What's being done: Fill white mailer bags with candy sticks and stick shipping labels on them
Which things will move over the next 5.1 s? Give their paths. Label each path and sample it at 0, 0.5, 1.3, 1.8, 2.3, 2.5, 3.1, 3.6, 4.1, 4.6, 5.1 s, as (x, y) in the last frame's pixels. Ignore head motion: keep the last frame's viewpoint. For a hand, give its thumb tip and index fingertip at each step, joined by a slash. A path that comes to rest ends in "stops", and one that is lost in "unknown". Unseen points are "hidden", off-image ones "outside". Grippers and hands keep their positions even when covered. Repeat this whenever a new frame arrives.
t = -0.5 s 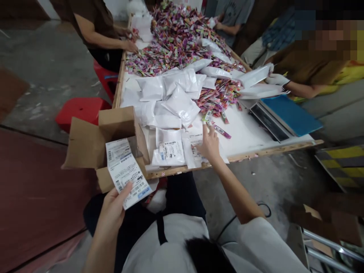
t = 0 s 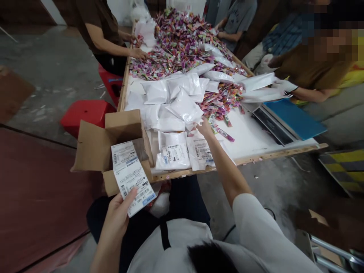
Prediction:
strip of shipping labels: (132, 177) (133, 175) (143, 188) (139, 187) (141, 184) (142, 185) (140, 189) (144, 189) (146, 190) (145, 197) (132, 184)
white mailer bag: (185, 108) (196, 104) (194, 149) (194, 149) (194, 149) (194, 149) (194, 149) (194, 149) hidden hidden hidden
white mailer bag: hidden hidden hidden hidden hidden hidden (211, 90) (211, 89) (183, 149) (172, 152) (172, 152)
left hand: (142, 187)/(139, 183) (141, 185)/(137, 183) (153, 216)/(154, 204) (144, 189)/(144, 191) (145, 184)/(144, 188) (146, 185)/(145, 190) (142, 190)/(145, 192) (145, 186)/(149, 191) (146, 190)/(149, 194) (155, 212)/(157, 207) (143, 188)/(145, 182)
right hand: (195, 122)/(198, 117) (206, 107)/(205, 107) (154, 198)/(149, 187) (187, 202)/(186, 194) (204, 137)/(214, 124) (193, 148)/(194, 137) (200, 118)/(206, 110) (212, 103)/(214, 95) (204, 142)/(194, 140) (161, 186)/(161, 168) (163, 199)/(158, 207)

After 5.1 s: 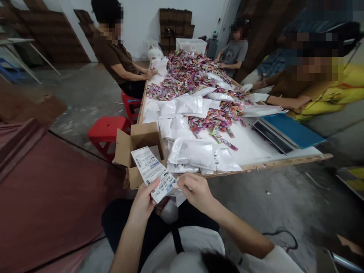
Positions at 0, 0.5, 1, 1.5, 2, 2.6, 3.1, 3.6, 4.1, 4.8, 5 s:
strip of shipping labels: (155, 174) (154, 176) (155, 177) (156, 178) (155, 177) (157, 181) (159, 181) (148, 182) (147, 184) (150, 175) (149, 177)
white mailer bag: (167, 127) (167, 127) (167, 127) (169, 124) (220, 153) (210, 154) (210, 159) stops
right hand: (179, 186)/(175, 192) (189, 129)/(194, 125) (182, 159)/(181, 142) (168, 122)/(173, 112) (233, 149)/(232, 141) (223, 151)/(222, 143) (223, 152)/(226, 145) (156, 181)/(152, 174) (163, 191)/(158, 195) (216, 140)/(221, 134) (210, 148)/(219, 131)

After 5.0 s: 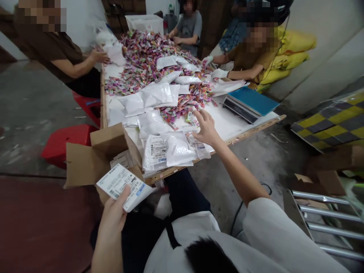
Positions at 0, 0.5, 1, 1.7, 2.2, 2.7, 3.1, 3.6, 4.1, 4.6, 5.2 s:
strip of shipping labels: (125, 187) (120, 185) (121, 185) (124, 180) (122, 181) (121, 180) (120, 179) (125, 185) (120, 205) (109, 194) (113, 195)
white mailer bag: (184, 147) (182, 143) (185, 145) (189, 145) (199, 142) stops
white mailer bag: (152, 124) (152, 124) (152, 124) (152, 124) (149, 124) (157, 134) (166, 145) (163, 146) stops
left hand: (130, 188)/(131, 183) (125, 187)/(125, 182) (126, 184)/(126, 181) (129, 179)/(126, 176) (123, 182)/(122, 181) (122, 180)/(121, 180) (122, 180)/(120, 178) (126, 187)/(127, 181) (121, 216)/(128, 208) (107, 194)/(116, 190) (116, 193)/(114, 190)
right hand: (184, 137)/(190, 118) (174, 125)/(176, 129) (177, 128)/(178, 125) (189, 129)/(195, 118) (159, 129)/(163, 122) unknown

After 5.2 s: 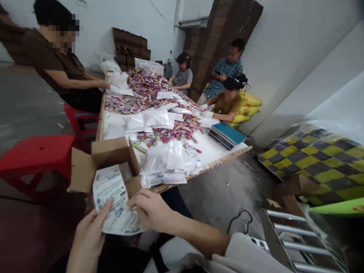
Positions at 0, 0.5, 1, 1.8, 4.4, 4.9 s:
strip of shipping labels: (115, 202) (123, 205) (123, 201) (121, 198) (122, 187) (122, 187)
left hand: (115, 203)/(113, 199) (121, 200)/(118, 200) (123, 196)/(119, 195) (125, 192)/(123, 189) (171, 164)/(170, 157) (168, 174)/(148, 174)
right hand: (138, 208)/(127, 209) (142, 206)/(131, 207) (145, 202)/(133, 203) (149, 195)/(139, 190) (170, 149)/(170, 139) unknown

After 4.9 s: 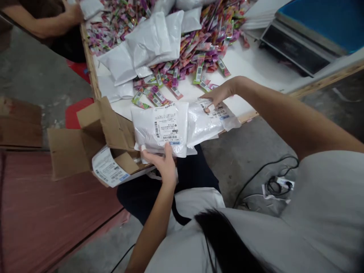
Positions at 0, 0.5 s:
left hand: (167, 143)/(144, 144) (167, 146)/(160, 148)

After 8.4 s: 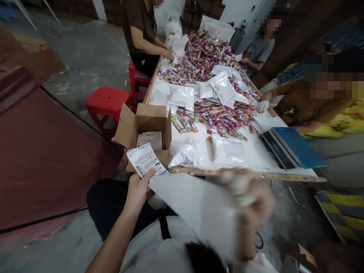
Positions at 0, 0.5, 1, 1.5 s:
strip of shipping labels: (149, 163) (151, 171) (153, 171) (162, 175)
white mailer bag: (229, 151) (229, 151) (228, 149) (215, 162)
left hand: (156, 169)/(155, 169) (156, 168)/(155, 170) (157, 173)/(157, 174) (168, 198)/(168, 194)
right hand: (235, 187)/(221, 182) (188, 142)/(199, 132) (219, 155)/(222, 147) (172, 174)/(175, 156)

